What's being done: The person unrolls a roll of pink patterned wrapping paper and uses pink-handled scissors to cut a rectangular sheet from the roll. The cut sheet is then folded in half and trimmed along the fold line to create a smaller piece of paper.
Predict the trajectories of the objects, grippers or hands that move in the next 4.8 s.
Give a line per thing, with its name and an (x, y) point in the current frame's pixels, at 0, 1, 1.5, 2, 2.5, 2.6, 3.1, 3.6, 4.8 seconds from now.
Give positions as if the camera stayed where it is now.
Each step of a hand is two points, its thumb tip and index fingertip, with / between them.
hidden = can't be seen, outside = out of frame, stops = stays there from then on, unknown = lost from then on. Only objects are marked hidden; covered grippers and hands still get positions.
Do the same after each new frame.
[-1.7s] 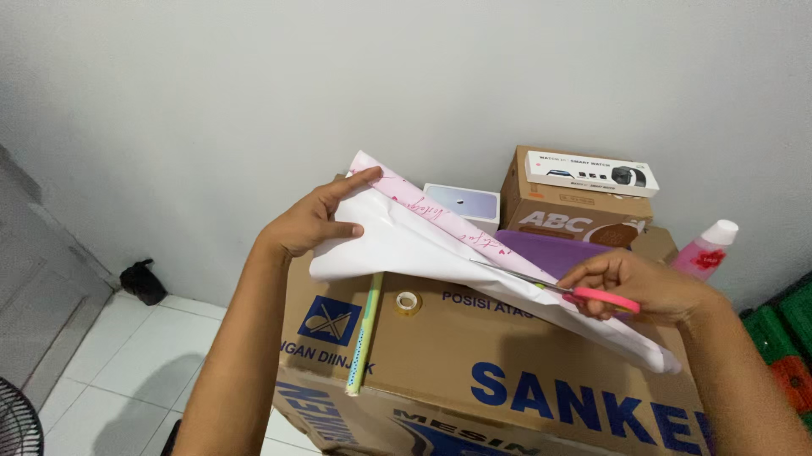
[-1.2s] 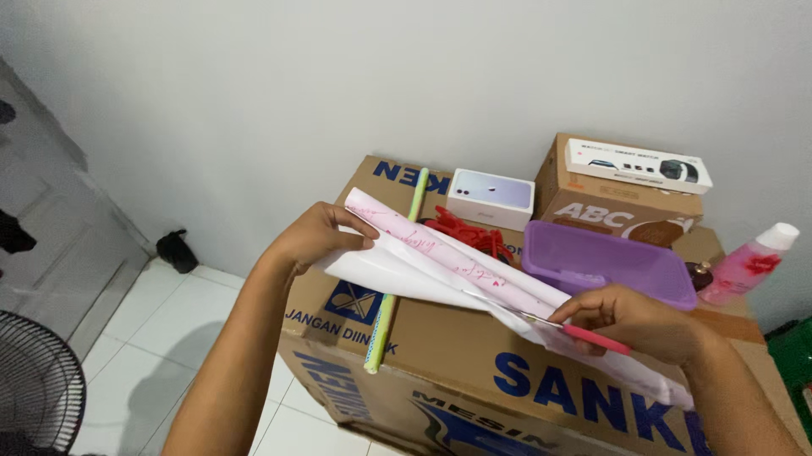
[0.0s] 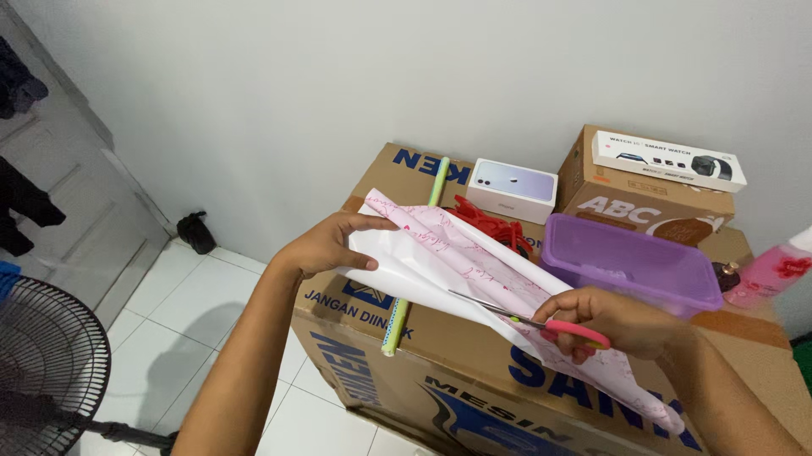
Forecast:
pink-handled scissors: (535, 323) (510, 311) (496, 304) (482, 296) (466, 287) (461, 284) (450, 280) (436, 276) (407, 269)
pink patterned wrapping paper roll: (511, 285) (503, 280) (494, 276) (489, 274) (479, 267) (468, 261) stops
pink and white wrapping paper sheet: (457, 286) (451, 286) (445, 283) (443, 281) (439, 277) (439, 279) (437, 284) (431, 284) (426, 286)
left hand: (373, 271)/(399, 228) (373, 273)/(396, 226) (371, 273)/(394, 224) (373, 272)/(396, 222) (373, 271)/(395, 220) (374, 270)/(396, 220) (377, 273)/(399, 222) (377, 275)/(399, 226) (359, 267)/(381, 225)
right hand: (550, 331)/(536, 333) (528, 324)/(510, 313) (516, 320)/(496, 304) (499, 310)/(484, 298) (484, 298)/(471, 287) (478, 295)/(463, 287) (468, 288)/(454, 281) (452, 286)/(442, 277) (424, 277)/(417, 272)

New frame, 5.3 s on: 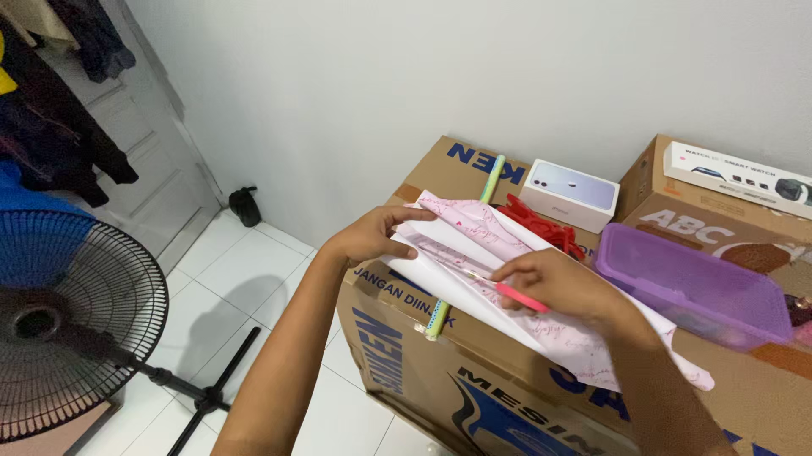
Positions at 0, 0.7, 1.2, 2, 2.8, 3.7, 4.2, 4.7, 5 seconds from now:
pink-handled scissors: (494, 285) (564, 274) (661, 249) (729, 384) (702, 380) stops
pink patterned wrapping paper roll: (521, 251) (554, 274) (709, 277) (669, 247) stops
pink and white wrapping paper sheet: (490, 295) (513, 292) (536, 281) (552, 209) (487, 254) (495, 271) (409, 268) (352, 283) (381, 276)
green wrapping paper roll: (441, 308) (441, 308) (441, 308) (441, 308) (441, 308) (441, 308) (441, 308) (441, 308) (477, 198)
small roll of clear tape: hidden hidden hidden (497, 275) (497, 275) (497, 275) (497, 275) (497, 275) (524, 282)
left hand: (412, 260)/(436, 217) (419, 250)/(433, 209) (398, 229)/(403, 184) (384, 179)/(375, 144) (366, 198)/(356, 189) (430, 262)/(436, 251) (349, 231)/(350, 209) (303, 244)/(295, 229) (335, 237)/(325, 220)
right hand: (503, 296)/(494, 281) (568, 304)/(571, 267) (677, 277)/(678, 241) (747, 417)/(754, 398) (617, 342)/(625, 323) (548, 252)/(526, 223) (507, 239)/(497, 227) (443, 231)/(437, 227) (466, 244)/(466, 238)

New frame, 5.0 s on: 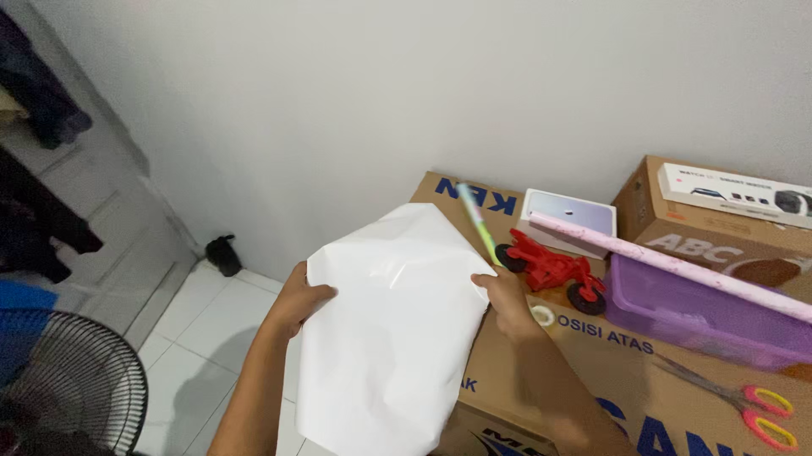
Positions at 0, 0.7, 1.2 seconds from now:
pink and white wrapping paper sheet: (388, 323) (431, 331) (434, 345)
green wrapping paper roll: (485, 237) (542, 294) (538, 291)
small roll of clear tape: (542, 315) (572, 308) hidden
left hand: (335, 289)/(321, 269) (356, 275)/(337, 257) (359, 302)/(366, 277)
right hand: (473, 277)/(471, 268) (508, 306)/(508, 291) (556, 314)/(554, 293)

